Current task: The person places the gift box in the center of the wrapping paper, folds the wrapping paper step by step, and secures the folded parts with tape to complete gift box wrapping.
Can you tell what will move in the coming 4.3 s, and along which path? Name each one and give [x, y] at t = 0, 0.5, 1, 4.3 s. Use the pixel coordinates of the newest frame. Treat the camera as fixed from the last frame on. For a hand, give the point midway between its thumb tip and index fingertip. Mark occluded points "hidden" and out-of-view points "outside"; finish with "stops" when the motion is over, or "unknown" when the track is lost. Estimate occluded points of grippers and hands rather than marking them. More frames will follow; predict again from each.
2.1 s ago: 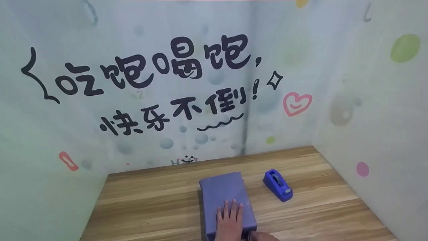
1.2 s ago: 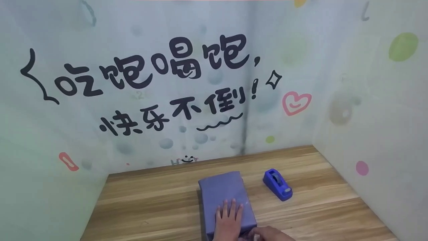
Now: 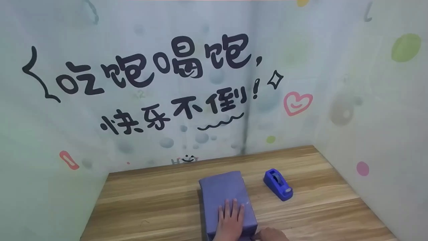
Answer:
left hand: [240, 206] [240, 207] [240, 206] [207, 232]

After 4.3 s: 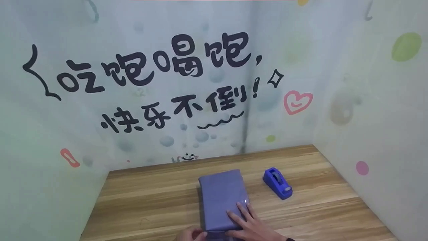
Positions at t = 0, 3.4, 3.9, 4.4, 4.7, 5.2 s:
right hand: [228, 235] [229, 236] [229, 236] [229, 237] [228, 235] [230, 224]

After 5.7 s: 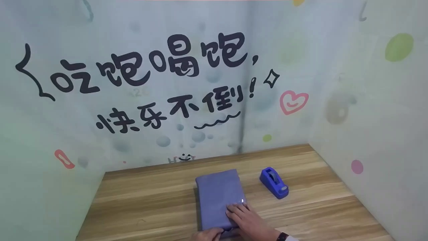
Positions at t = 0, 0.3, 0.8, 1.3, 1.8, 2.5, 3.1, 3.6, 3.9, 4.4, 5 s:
right hand: [227, 217] [227, 216] [227, 215] [233, 216] [281, 182] [280, 182] [287, 175] [290, 183] stops

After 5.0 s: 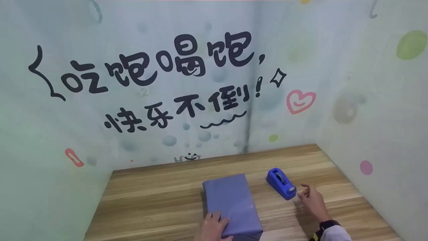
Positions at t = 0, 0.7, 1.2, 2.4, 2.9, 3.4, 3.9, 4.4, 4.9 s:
left hand: [229, 224] [229, 224] [229, 224] [229, 225] [228, 220] [213, 213] [210, 214] [209, 206] [212, 198]
right hand: [298, 185] [237, 222] [228, 230] [237, 213] [250, 208] [251, 211] [254, 206] [253, 201] [251, 193]

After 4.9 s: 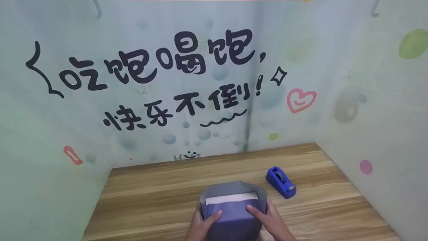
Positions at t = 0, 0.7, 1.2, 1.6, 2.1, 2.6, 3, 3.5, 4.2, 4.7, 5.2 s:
left hand: [212, 196] [211, 190] [254, 213] [253, 213] [256, 215] [260, 214] [259, 214] [251, 214] [199, 200] [207, 208] [214, 203]

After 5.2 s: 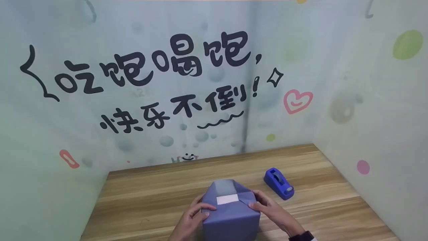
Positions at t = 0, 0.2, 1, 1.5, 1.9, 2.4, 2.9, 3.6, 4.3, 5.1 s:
left hand: [211, 206] [212, 203] [210, 199] [215, 195] [215, 197] [212, 195] [213, 196] [216, 207] [219, 217] [220, 226]
right hand: [247, 193] [247, 193] [248, 197] [245, 195] [245, 195] [244, 190] [245, 192] [246, 195] [242, 213] [279, 191]

